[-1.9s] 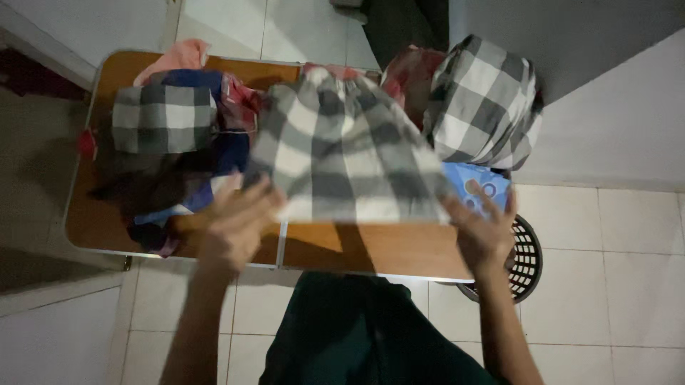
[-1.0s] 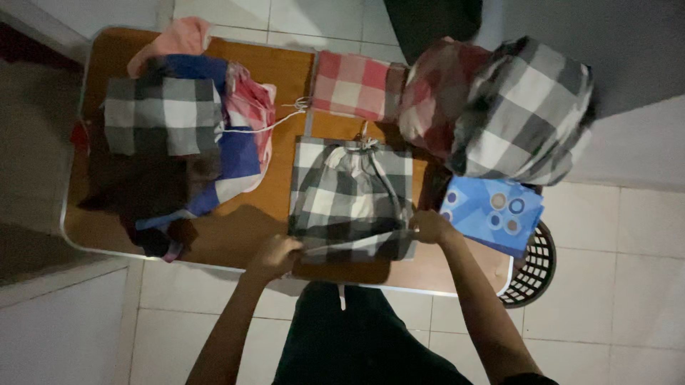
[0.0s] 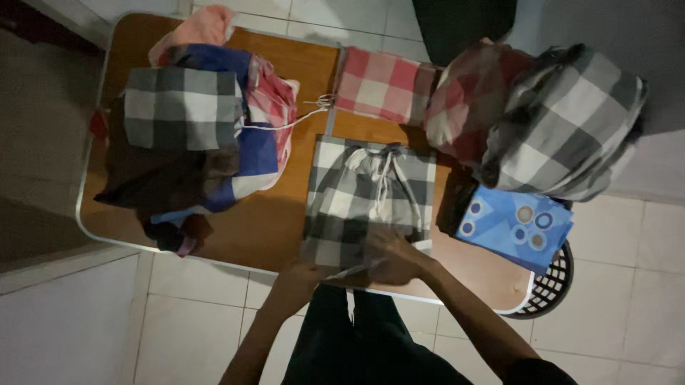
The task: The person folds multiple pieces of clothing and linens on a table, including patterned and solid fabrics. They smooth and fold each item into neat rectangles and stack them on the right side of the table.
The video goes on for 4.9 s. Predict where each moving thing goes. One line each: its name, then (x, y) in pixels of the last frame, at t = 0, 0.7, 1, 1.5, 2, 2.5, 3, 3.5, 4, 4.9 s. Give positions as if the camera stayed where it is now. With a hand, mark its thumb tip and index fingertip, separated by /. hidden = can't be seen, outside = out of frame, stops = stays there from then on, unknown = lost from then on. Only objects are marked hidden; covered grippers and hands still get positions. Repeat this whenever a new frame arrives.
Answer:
gray checkered drawstring pillowcase: (367, 207) (372, 180) (371, 177) (372, 180) (370, 179) (378, 229) (369, 223) (411, 221) (409, 219) (506, 244)
left hand: (317, 279)/(321, 278) (324, 143)/(318, 133) (350, 162)/(347, 140) (360, 206)/(354, 178) (309, 215)/(313, 204) (311, 184)/(307, 178) (324, 231)/(312, 213) (440, 248)/(437, 213) (417, 226)/(424, 204) (486, 224)/(481, 209)
right hand: (373, 251)/(365, 229) (435, 163)/(440, 153) (396, 173)/(418, 153) (371, 216)/(390, 179) (421, 223)/(420, 214) (445, 194)/(450, 186) (356, 251)/(365, 224) (465, 228)/(429, 228) (426, 240)/(448, 233) (554, 245)/(570, 233)

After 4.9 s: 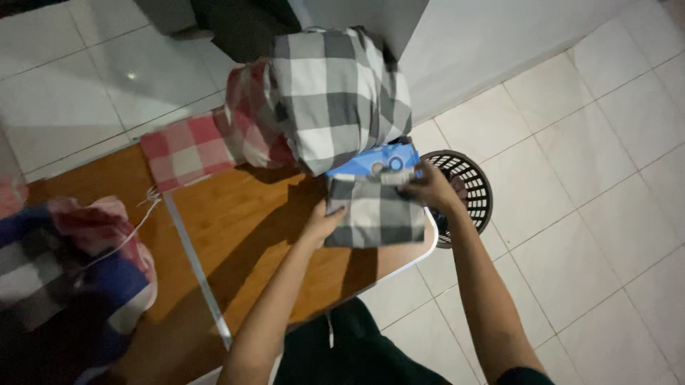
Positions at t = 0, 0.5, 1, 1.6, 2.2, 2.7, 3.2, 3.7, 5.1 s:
gray checkered drawstring pillowcase: (375, 211) (378, 185) (367, 192) (379, 185) stops
gray checkered drawstring pillowcase: (32, 273) (32, 273) (32, 273) (32, 273) (54, 277) (127, 290) (231, 265) (259, 236) (250, 265)
left hand: (345, 207)/(340, 196) (372, 202)/(366, 174) (365, 204)/(358, 182) (171, 282)/(132, 267) (24, 309)/(23, 315) (101, 325)/(93, 301) (204, 300)/(200, 255) (242, 266)/(245, 270) (293, 288)/(270, 256)
right hand: (403, 189)/(412, 171) (376, 189)/(383, 162) (368, 195)/(372, 173) (213, 257)/(211, 224) (116, 320)/(95, 287) (118, 265)/(113, 250) (176, 255)/(176, 249) (262, 252)/(259, 248) (322, 282)/(324, 273)

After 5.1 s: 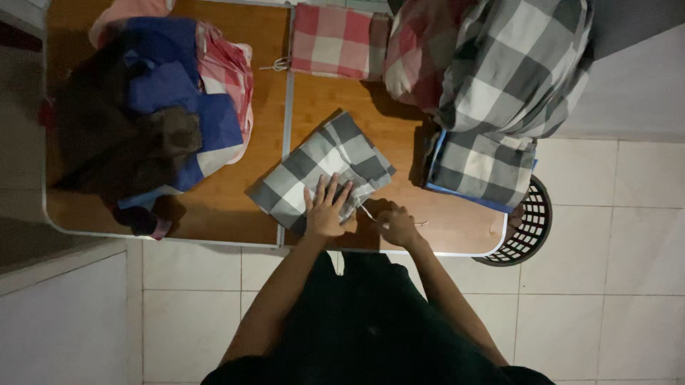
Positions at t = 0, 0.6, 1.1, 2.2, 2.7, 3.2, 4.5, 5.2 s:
gray checkered drawstring pillowcase: (321, 176) (324, 179) (321, 178) (315, 177) (340, 157) (353, 163) (486, 172) (482, 168)
light blue folded cloth with circles: (437, 160) (437, 160) (437, 160) (437, 160) (437, 160) (437, 160) hidden (491, 200)
left hand: (353, 219)/(352, 180) (320, 174)/(321, 176) (310, 171)/(307, 168) (294, 214)/(288, 208) (340, 173)/(329, 158) (326, 151)/(302, 131) (473, 206)/(501, 175) (479, 180)/(505, 157)
right hand: (374, 227)/(378, 221) (412, 217)/(407, 219) (345, 188)/(342, 173) (314, 251)/(308, 203) (359, 182)/(359, 179) (363, 180)/(371, 182) (494, 182)/(510, 162) (514, 197)/(515, 194)

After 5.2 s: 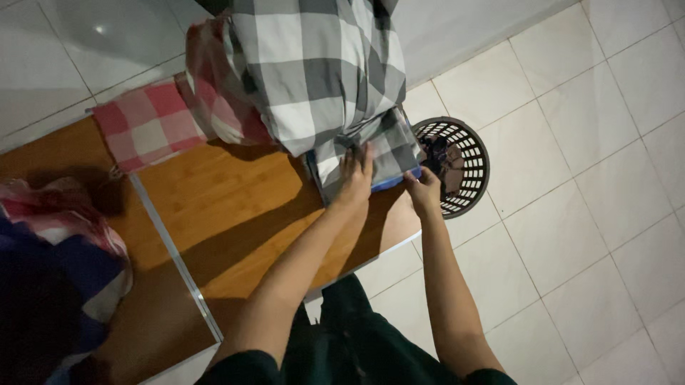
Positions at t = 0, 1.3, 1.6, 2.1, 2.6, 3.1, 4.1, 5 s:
gray checkered drawstring pillowcase: (367, 158) (363, 159) (364, 161) (373, 173) stops
brown cloth with circles: (21, 321) (21, 321) (21, 321) (21, 321) (21, 321) (6, 312) outside outside
light blue folded cloth with circles: (394, 181) (406, 127) (406, 127) hidden hidden hidden hidden hidden
left hand: (366, 173)/(369, 143) (368, 177)/(362, 153) (362, 173)/(361, 150) (228, 250)/(194, 232) (67, 373)/outside (9, 343)/outside outside outside
right hand: (406, 169)/(406, 165) (373, 170)/(377, 143) (367, 169)/(367, 144) (292, 193)/(300, 159) (138, 320)/(111, 291) (68, 344)/(27, 327) outside (331, 324)/(296, 324)

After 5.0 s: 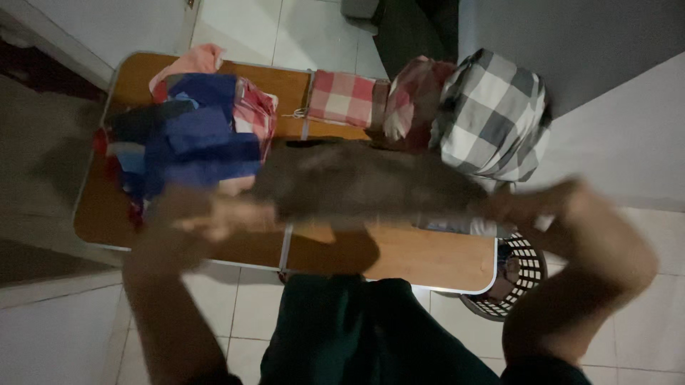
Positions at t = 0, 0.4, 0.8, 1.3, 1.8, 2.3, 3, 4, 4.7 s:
brown cloth with circles: (369, 187) (345, 208) (348, 207) (344, 198) (341, 199) (353, 201) (379, 190) (381, 203) (470, 202)
left hand: (257, 223)/(268, 213) (281, 272)/(290, 269) (294, 175)/(293, 172) (329, 195)/(328, 176) (302, 232)/(278, 220) (327, 224)/(310, 209) (383, 221)/(384, 197) (373, 183)/(366, 154) (440, 210)/(435, 192)
right hand: (507, 221)/(486, 207) (422, 262)/(414, 258) (401, 181)/(404, 170) (363, 198)/(371, 178) (337, 216)/(345, 193) (356, 201)/(355, 192) (397, 215)/(403, 205) (396, 238)/(405, 239) (516, 187)/(528, 187)

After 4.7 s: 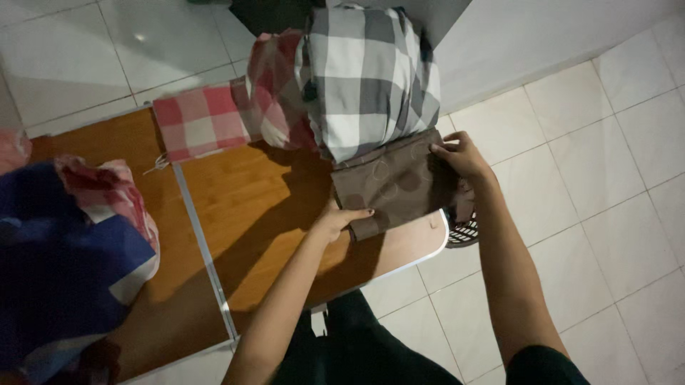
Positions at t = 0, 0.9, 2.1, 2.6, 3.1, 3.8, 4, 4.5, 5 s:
brown cloth with circles: (394, 184) (392, 184) (396, 183) (397, 187) (393, 185) (399, 192) (399, 201) (396, 189) (367, 213)
left hand: (367, 209)/(357, 187) (356, 181)/(351, 179) (398, 212)/(400, 184) (411, 230)/(415, 190) (401, 216)/(415, 189) (382, 212)/(359, 189) (364, 212)/(331, 215) (361, 196)/(342, 192) (219, 261)/(176, 249)
right hand: (433, 145)/(446, 138) (428, 164)/(431, 162) (401, 193)/(412, 167) (457, 206)/(459, 205) (429, 203)/(439, 190) (432, 186)/(461, 168) (440, 189)/(439, 189) (436, 182)/(437, 176) (265, 243)/(273, 205)

